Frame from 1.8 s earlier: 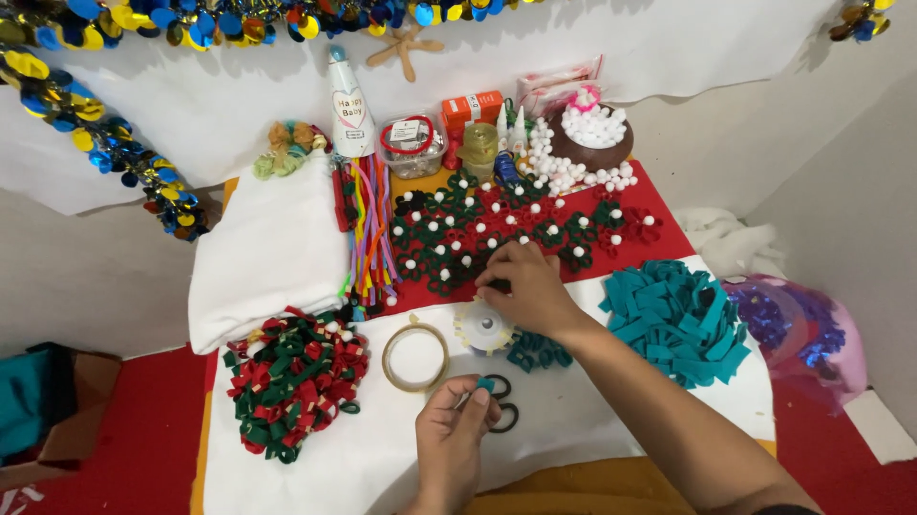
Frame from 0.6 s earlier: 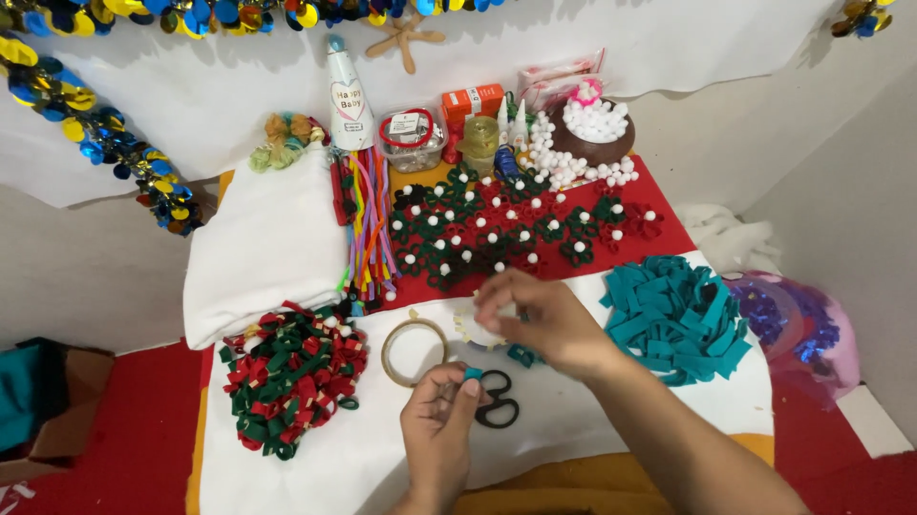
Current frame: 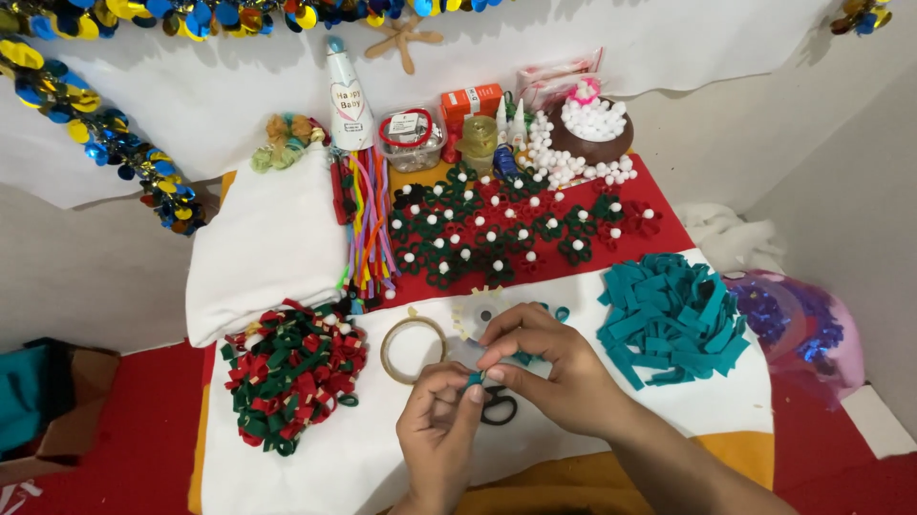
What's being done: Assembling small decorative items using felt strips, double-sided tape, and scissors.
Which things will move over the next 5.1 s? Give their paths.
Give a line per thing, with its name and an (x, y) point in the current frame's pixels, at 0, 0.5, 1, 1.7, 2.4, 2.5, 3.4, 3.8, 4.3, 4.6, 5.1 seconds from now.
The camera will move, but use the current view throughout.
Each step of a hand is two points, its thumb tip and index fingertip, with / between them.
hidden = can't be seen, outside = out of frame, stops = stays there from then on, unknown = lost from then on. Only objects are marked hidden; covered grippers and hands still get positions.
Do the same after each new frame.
teal felt strip: (476, 378) (479, 383) (481, 385) (487, 387) (499, 390) (496, 386) (499, 385) (496, 376) (497, 379) (525, 341) (550, 288)
left hand: (474, 389)/(469, 382) (480, 390)/(476, 388) (483, 393)/(480, 388) (486, 393)/(485, 384) (498, 395)/(491, 383) (507, 403)/(489, 375) (496, 399)/(480, 369) (479, 381)/(477, 365) (482, 381)/(483, 374) (492, 396)/(470, 362) (481, 409)/(467, 404)
right hand: (489, 370)/(481, 364) (484, 375)/(476, 369) (485, 376)/(471, 352) (499, 386)/(490, 377) (505, 391)/(501, 385) (507, 386)/(503, 383) (509, 385)/(508, 380) (513, 386)/(508, 363) (503, 395)/(508, 374) (529, 351)/(535, 342) (553, 290)/(549, 284)

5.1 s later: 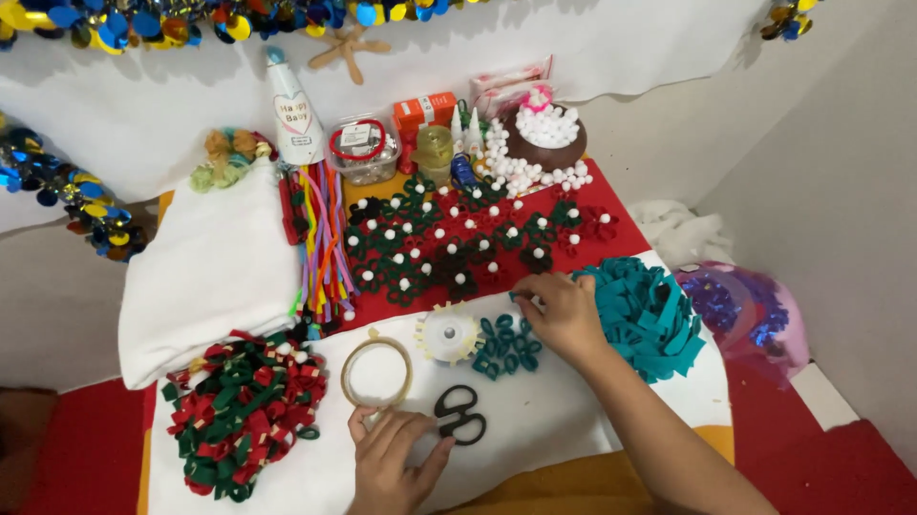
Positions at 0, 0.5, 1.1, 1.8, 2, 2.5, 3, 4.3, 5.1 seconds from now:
teal felt strip: hidden hidden hidden hidden hidden hidden hidden (622, 294) (455, 397)
left hand: (451, 433)/(436, 428) (441, 430)/(431, 427) (437, 430)/(430, 430) (436, 429)/(430, 430) (435, 429)/(431, 430) (436, 428)/(432, 429) (433, 427)/(431, 428) (417, 419)/(412, 412) (432, 401)/(415, 374)
right hand: (520, 300)/(515, 294) (534, 300)/(521, 300) (527, 306)/(520, 308) (533, 305)/(530, 316) (526, 308)/(525, 320) (521, 315)/(520, 317) (607, 264)/(607, 270) (624, 295)/(619, 294) (483, 415)/(476, 403)

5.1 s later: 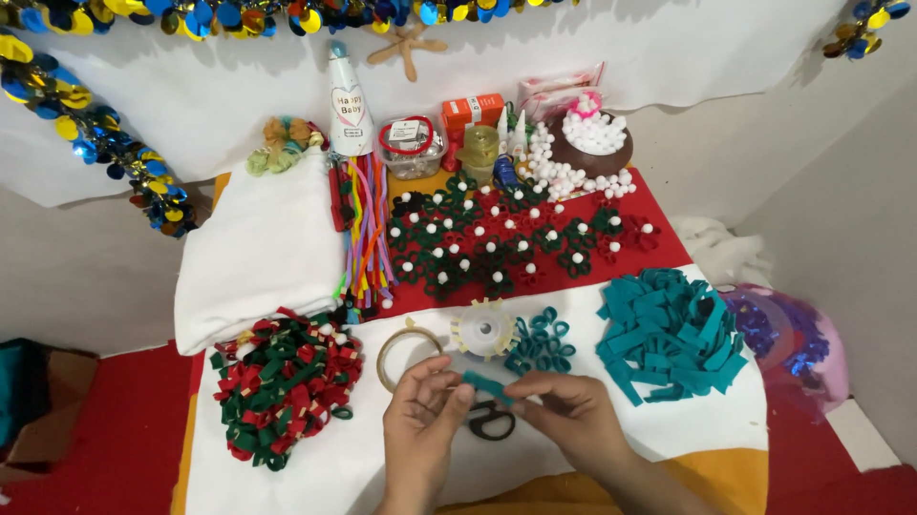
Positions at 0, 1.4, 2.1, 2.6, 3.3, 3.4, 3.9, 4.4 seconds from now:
teal felt strip: (487, 386) (499, 402) (503, 403) (506, 405) (475, 386) (474, 384) (476, 386) (491, 411)
left hand: (465, 388)/(448, 361) (498, 413)/(502, 404) (510, 418)/(507, 402) (508, 418)/(508, 416) (470, 392)/(471, 389) (470, 389)/(469, 385) (471, 393)/(473, 391) (484, 417)/(488, 414)
right hand: (514, 406)/(508, 393) (508, 407)/(503, 388) (510, 403)/(507, 398) (514, 404)/(508, 395) (509, 359)/(508, 357) (501, 353)/(502, 362) (490, 348)/(491, 346) (495, 401)/(489, 396)

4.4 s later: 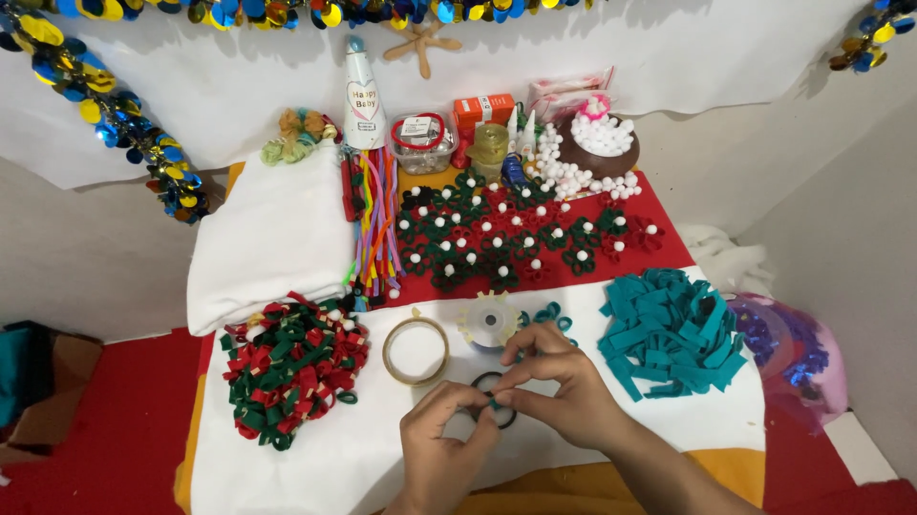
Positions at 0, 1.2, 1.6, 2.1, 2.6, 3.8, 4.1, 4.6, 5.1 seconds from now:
teal felt strip: (494, 403) (499, 409) (500, 401) (503, 400) (507, 387) (517, 389) (511, 389) (510, 384) (519, 394)
left hand: (487, 410)/(492, 406) (492, 409)/(494, 417) (494, 407)/(494, 410) (499, 403)/(506, 407) (501, 393)/(505, 381) (514, 398)/(510, 379) (498, 389)/(507, 382) (504, 397)/(499, 381) (509, 396)/(514, 391)
right hand: (499, 394)/(493, 389) (501, 413)/(496, 404) (507, 396)/(501, 397) (506, 398)/(506, 398) (516, 380)/(515, 381) (517, 398)/(518, 381) (516, 396)/(512, 382) (518, 389)/(518, 383) (515, 397)/(520, 387)

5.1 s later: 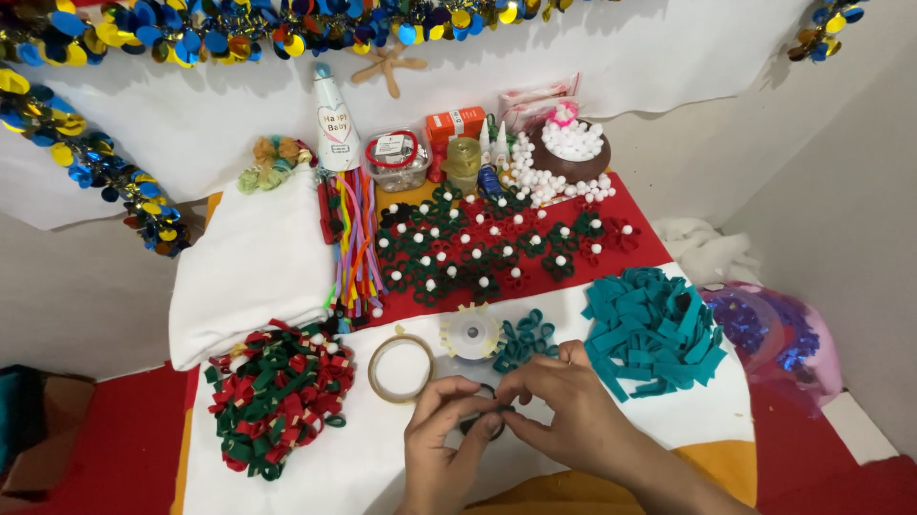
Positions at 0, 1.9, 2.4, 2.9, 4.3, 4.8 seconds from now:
teal felt strip: (502, 409) (553, 319) stops
right hand: (498, 413)/(501, 402) (587, 322)/(586, 323) (581, 347)/(584, 344) (552, 351)/(549, 351) (611, 284)/(609, 291) (617, 280)/(615, 287)

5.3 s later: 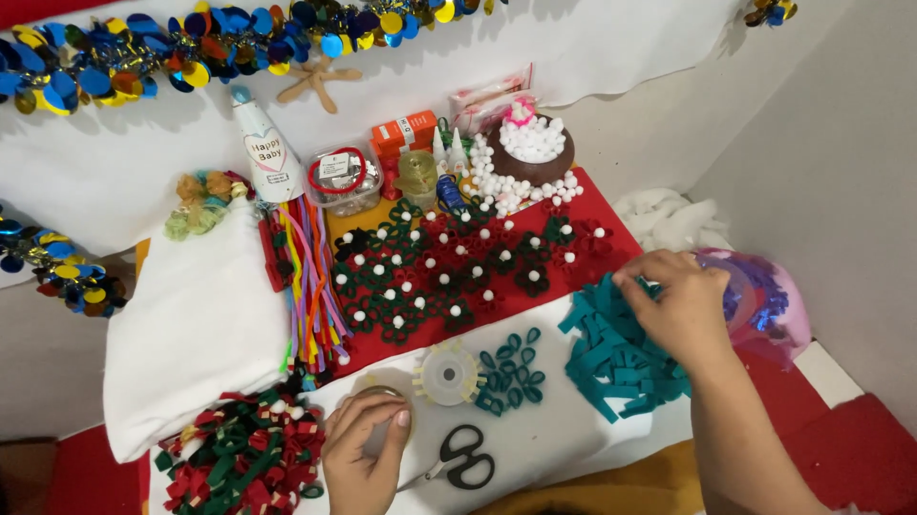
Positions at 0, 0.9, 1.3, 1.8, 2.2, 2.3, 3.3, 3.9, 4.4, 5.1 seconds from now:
teal felt strip: (625, 285) (626, 289) (627, 284) (630, 299) (530, 428) (520, 432) (491, 442) (490, 441) (493, 441) (493, 451)
left hand: (404, 408)/(409, 408) (395, 414)/(401, 414) (397, 415)/(401, 417) (410, 416)/(412, 413) (488, 443)/(512, 430) (510, 448)/(516, 432) (482, 445)/(478, 449) (482, 445)/(479, 451) (484, 445)/(484, 427) (488, 444)/(485, 440)
right hand: (620, 279)/(619, 282) (633, 287)/(630, 289) (652, 280)/(650, 289) (648, 281)/(632, 286) (526, 392)/(535, 400) (516, 397)/(523, 402) (505, 439)/(492, 426) (500, 448)/(493, 433) (498, 442)/(494, 438) (496, 443)/(487, 435)

